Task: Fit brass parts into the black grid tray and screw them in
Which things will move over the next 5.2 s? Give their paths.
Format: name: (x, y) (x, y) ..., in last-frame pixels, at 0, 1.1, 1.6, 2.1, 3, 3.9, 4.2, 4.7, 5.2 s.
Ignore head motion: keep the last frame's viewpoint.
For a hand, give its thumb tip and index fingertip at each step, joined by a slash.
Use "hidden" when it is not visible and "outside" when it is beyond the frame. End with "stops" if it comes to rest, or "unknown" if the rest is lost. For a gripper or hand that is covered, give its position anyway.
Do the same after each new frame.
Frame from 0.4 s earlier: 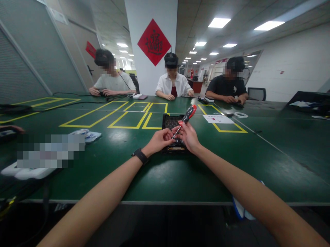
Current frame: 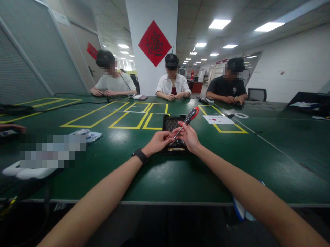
red and black screwdriver: (187, 121) (199, 119) (197, 123) (197, 122) (194, 123) (192, 121) (202, 118) (196, 120) (197, 120)
left hand: (175, 140)/(174, 140) (165, 134)/(165, 130) (163, 135)/(166, 133) (163, 135)/(166, 132) (168, 135)/(169, 134) (169, 138)/(171, 133) (171, 131)/(175, 131) (176, 136)/(180, 143) (176, 136)/(180, 145)
right hand: (183, 123)/(179, 124) (191, 120)/(189, 121) (189, 125)/(188, 125) (190, 124)/(188, 124) (188, 123)/(185, 124) (186, 122)/(181, 123) (200, 119)/(193, 123) (193, 121)/(188, 125) unknown

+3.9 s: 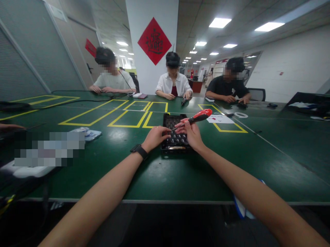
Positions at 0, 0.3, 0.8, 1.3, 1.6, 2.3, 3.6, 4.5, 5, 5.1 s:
red and black screwdriver: (193, 120) (204, 117) (198, 119) (199, 119) (200, 119) (208, 120) (196, 117) (196, 121) stops
left hand: (170, 136)/(171, 132) (172, 130)/(176, 130) (177, 134)/(182, 142) (177, 135)/(181, 144) (177, 135)/(181, 144) (177, 135)/(182, 142) (180, 134)/(179, 136) (178, 145)/(179, 143) stops
right hand: (188, 121)/(183, 122) (201, 118)/(194, 122) (195, 119)/(189, 124) unknown

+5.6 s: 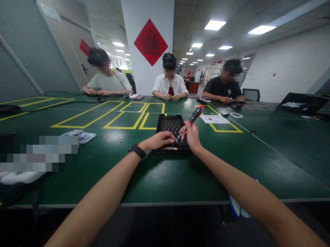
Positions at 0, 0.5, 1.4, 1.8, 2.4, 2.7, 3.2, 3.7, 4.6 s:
red and black screwdriver: (191, 121) (190, 120) (187, 120) (186, 117) stops
right hand: (188, 121)/(186, 124) (187, 122)/(184, 122) (185, 123)/(181, 121) stops

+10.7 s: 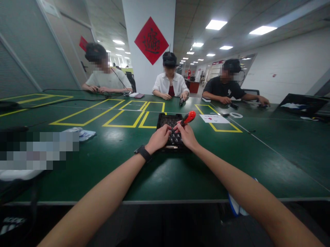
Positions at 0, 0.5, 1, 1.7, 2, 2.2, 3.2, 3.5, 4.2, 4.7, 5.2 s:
red and black screwdriver: (184, 122) (187, 122) (194, 122) (193, 120) (193, 119) (189, 119) (185, 121) (189, 119) stops
left hand: (171, 131)/(172, 131) (169, 131)/(171, 131) (171, 135)/(172, 133) (169, 133)/(173, 135) (167, 133)/(172, 134) (168, 134)/(172, 136) (169, 133)/(171, 138) (170, 132)/(171, 136) (176, 129)/(176, 140) (178, 133)/(177, 144) (179, 133)/(176, 144)
right hand: (180, 124)/(177, 124) (182, 122)/(180, 123) (192, 118)/(189, 122) (190, 118)/(188, 121) (188, 119)/(186, 120) (185, 120)/(182, 121) (181, 124)/(176, 122) (186, 121)/(180, 120) (189, 119)/(185, 124) stops

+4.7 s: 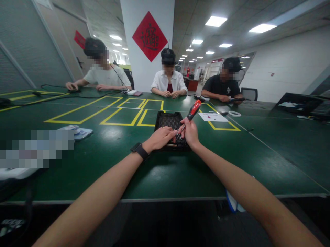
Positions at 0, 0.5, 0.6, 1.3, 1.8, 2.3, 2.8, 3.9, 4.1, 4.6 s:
left hand: (177, 131)/(175, 142) (177, 131)/(175, 143) (177, 130)/(175, 142) (176, 129)/(175, 142) (176, 130)/(174, 143) (181, 139)/(176, 138) stops

